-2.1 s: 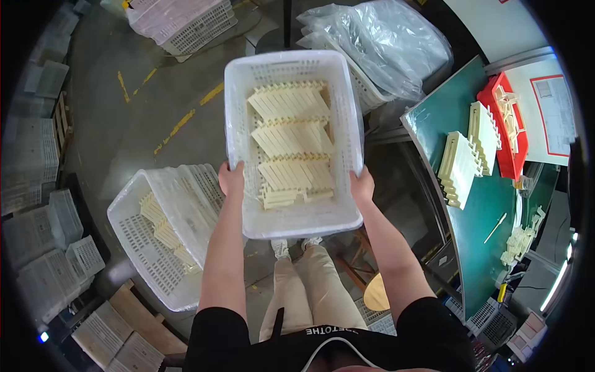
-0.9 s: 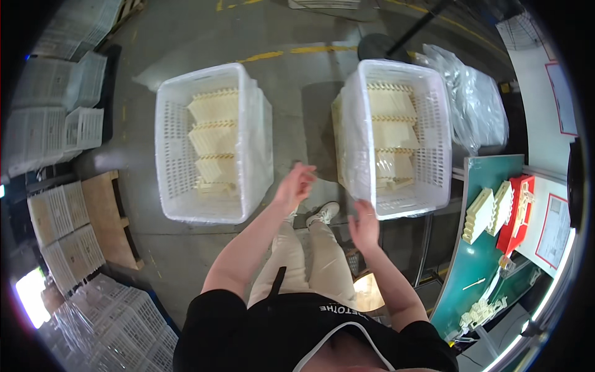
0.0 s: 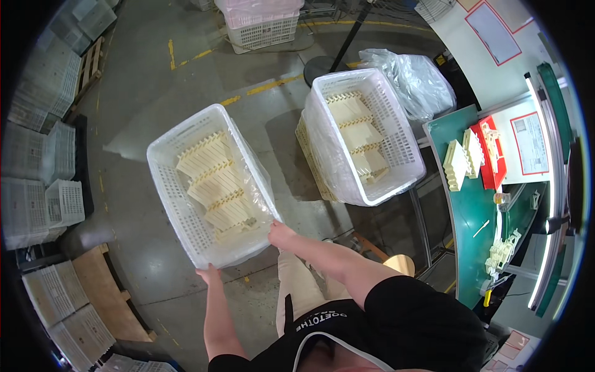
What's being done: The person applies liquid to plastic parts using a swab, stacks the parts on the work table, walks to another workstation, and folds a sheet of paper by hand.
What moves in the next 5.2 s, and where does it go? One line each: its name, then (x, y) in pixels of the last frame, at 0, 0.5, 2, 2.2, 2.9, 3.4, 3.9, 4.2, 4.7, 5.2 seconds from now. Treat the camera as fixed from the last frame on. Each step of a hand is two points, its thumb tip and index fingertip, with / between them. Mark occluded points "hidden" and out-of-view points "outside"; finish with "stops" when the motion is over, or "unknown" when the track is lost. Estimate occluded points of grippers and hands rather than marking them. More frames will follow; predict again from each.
white plastic basket of parts: (212, 186) (281, 167) (339, 138) stops
wooden swab with white tip: (481, 229) (481, 229) (484, 231) (488, 228) (481, 275) (480, 272) (481, 272) (481, 273) (491, 304) (497, 293)
left hand: (209, 263)/(196, 266) (266, 245)/(242, 247) (414, 226)/(408, 223) (432, 243)/(430, 241) (499, 296)/(502, 298) (513, 321)/(509, 321) (522, 299)/(520, 300) (525, 299)/(523, 300) (527, 275)/(524, 277) (473, 256)/(471, 257)
right hand: (278, 241)/(278, 239) (339, 224)/(339, 222) (473, 234)/(473, 232) (478, 231)/(480, 230) (471, 272)/(474, 270) (469, 269)/(471, 268) (468, 271)/(472, 269) (468, 272)/(471, 271) (482, 300)/(488, 301) (489, 291)/(492, 293)

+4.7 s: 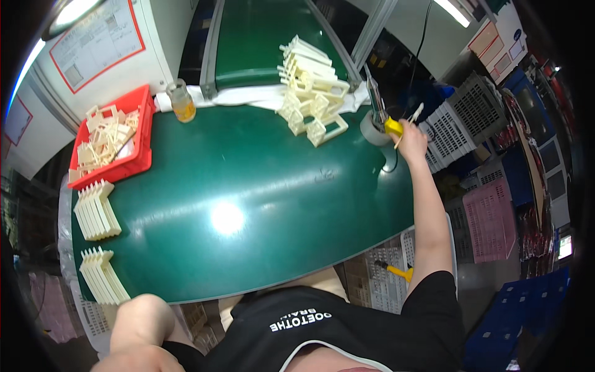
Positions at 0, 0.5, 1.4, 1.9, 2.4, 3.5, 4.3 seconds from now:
wooden swab with white tip: (409, 126) (393, 113) hidden hidden (261, 189) (231, 243) (249, 212)
bunch of cream plastic frames: (312, 88) (312, 88) (301, 91) (278, 136) stops
cream plastic frame part: (327, 129) (327, 129) (311, 136) (238, 172) (234, 177) (201, 214) (198, 219)
right hand: (393, 138)/(401, 122) (379, 121)/(387, 113) (314, 77)/(321, 76) (329, 142)/(333, 126) (255, 208)/(257, 203) (221, 247)/(223, 249) (250, 213)/(255, 229)

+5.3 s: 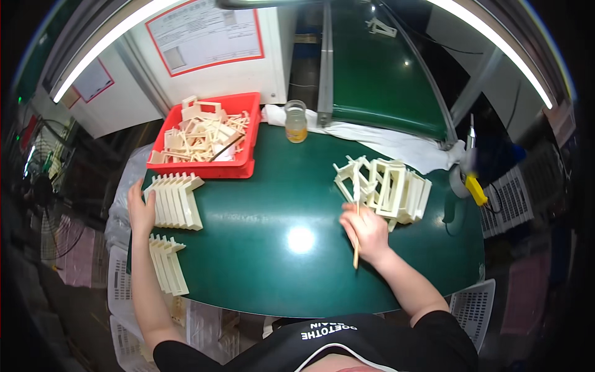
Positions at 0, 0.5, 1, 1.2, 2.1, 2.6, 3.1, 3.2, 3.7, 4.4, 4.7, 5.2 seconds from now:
wooden swab with white tip: (357, 216) (367, 221) (383, 220) (376, 231) (355, 242) (383, 242) (367, 242) (364, 244) (372, 213) (391, 228) (360, 241) (359, 250)
cream plastic frame part: (349, 184) (338, 209) (321, 222) (323, 227) (326, 238) (321, 232) (127, 220) (116, 247) (144, 272) (143, 262) stops
cream plastic frame part: hidden hidden hidden hidden (390, 206) (390, 206) (390, 206) (390, 206) (373, 194) (317, 230) stops
left hand: (152, 196)/(144, 184) (338, 231)/(323, 213) (333, 228)/(324, 217) (335, 235)/(324, 220) (337, 242)/(332, 228) (328, 233)/(334, 221) (128, 229)/(135, 227) (115, 245)/(121, 247) (146, 259)/(136, 246) (331, 232)/(319, 215) (326, 235)/(315, 219) (330, 241)/(310, 222)
right hand: (343, 224)/(345, 219) (355, 231)/(358, 230) (369, 228)/(369, 217) (379, 251)/(363, 239) (347, 252)/(355, 252) (382, 228)/(379, 248) (366, 231)/(361, 251) (362, 233)/(357, 253) (359, 221)/(357, 207) (406, 232)/(374, 219) (354, 251)/(350, 246) (362, 265)/(351, 261)

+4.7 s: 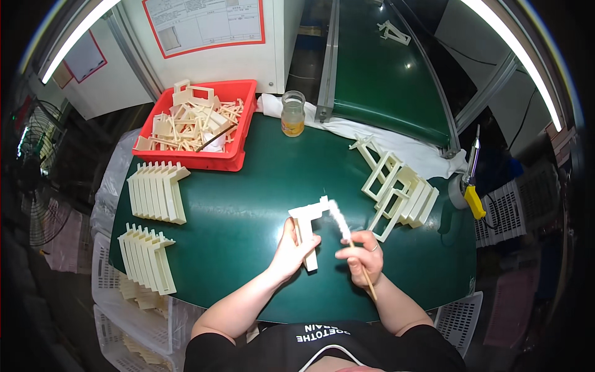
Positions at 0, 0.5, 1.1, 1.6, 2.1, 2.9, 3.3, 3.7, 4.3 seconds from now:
wooden swab with white tip: (353, 248) (352, 258) (336, 274) (339, 260) (363, 245) (348, 250) (341, 254) (374, 149) (359, 214)
cream plastic frame part: (306, 232) (306, 232) (309, 231) (309, 245) (309, 235) (101, 216) (126, 253) stops
cream plastic frame part: (369, 153) (369, 153) (369, 153) (369, 153) (369, 153) (369, 153) (369, 153) (376, 153) (353, 232)
left hand: (318, 237)/(307, 219) (321, 245)/(302, 223) (324, 247)/(303, 225) (319, 249)/(312, 229) (310, 244)/(314, 226) (99, 220)/(101, 212) (124, 249)/(119, 243) (276, 233)/(282, 214) (330, 246)/(325, 204)
right hand: (347, 259)/(343, 252) (354, 275)/(342, 269) (337, 279)/(328, 281) (325, 267)/(331, 264) (357, 245)/(352, 250) (341, 241)/(338, 254) (333, 251)/(330, 258) (361, 159)/(372, 140) (365, 201)/(341, 201)

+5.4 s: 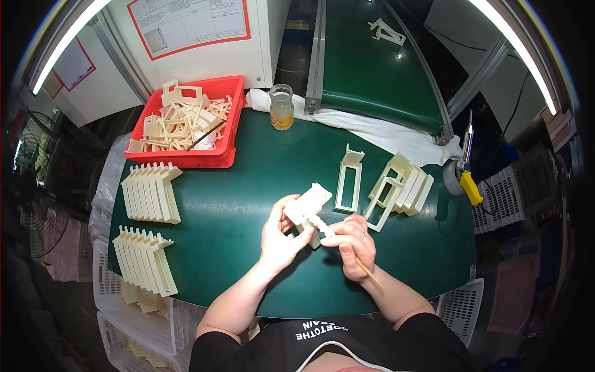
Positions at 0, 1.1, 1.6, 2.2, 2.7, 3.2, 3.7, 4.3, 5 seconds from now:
wooden swab with white tip: (346, 251) (367, 227) (361, 225) (349, 211) (347, 213) (353, 229) (331, 258) (341, 250) (337, 238)
cream plastic frame part: (306, 212) (299, 210) (263, 202) (115, 189) (123, 195) stops
cream plastic frame part: (350, 181) (350, 181) (350, 181) (350, 181) (346, 181) (298, 220) (297, 224) (300, 227) (297, 234)
left hand: (315, 230)/(296, 195) (300, 226)/(302, 200) (283, 210)/(266, 172) (109, 179)/(113, 184) (160, 184)/(152, 164) (309, 225)/(300, 204) (310, 236)/(292, 215) (312, 236)/(295, 215) (304, 229)/(302, 220)
right hand: (343, 243)/(329, 239) (363, 219)/(352, 220) (356, 211)/(350, 217) (339, 216)/(343, 196) (337, 218)/(341, 214) (352, 241)/(335, 219) (322, 249)/(313, 244) (331, 241)/(321, 234) (335, 231)/(330, 221)

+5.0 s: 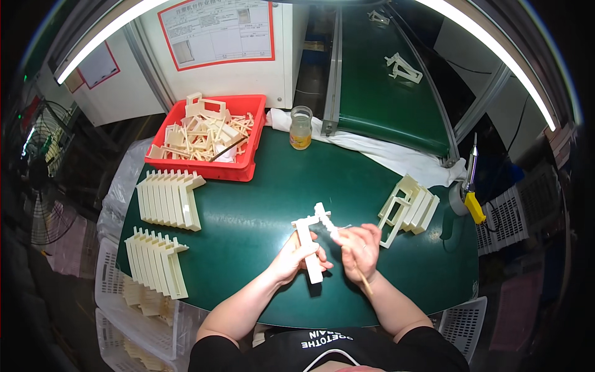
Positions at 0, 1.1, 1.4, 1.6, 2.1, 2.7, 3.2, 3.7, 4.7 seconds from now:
wooden swab with white tip: (346, 251) (343, 249) (342, 250) (358, 241) (381, 244) (360, 247) (363, 249) (365, 248) (361, 260)
cream plastic frame part: (309, 246) (122, 165) (139, 198) (135, 201) (139, 196) stops
cream plastic frame part: (392, 220) (392, 220) (392, 220) (392, 220) (376, 224) (308, 229) (323, 241) (322, 242) (329, 234)
left hand: (315, 243)/(313, 235) (123, 167)/(124, 165) (133, 192)/(131, 196) (139, 197)/(133, 194) (309, 241)/(310, 220) (315, 230)/(309, 215) (305, 224)/(327, 218) (305, 224)/(327, 219) (332, 247)/(320, 222)
right hand: (344, 244)/(340, 236) (340, 239)/(332, 242) (335, 244)/(329, 242) (347, 240)/(344, 233) (363, 253)/(369, 247) (334, 263)/(341, 236) (337, 258)/(339, 249) (364, 260)/(346, 245) (353, 255)/(349, 253)

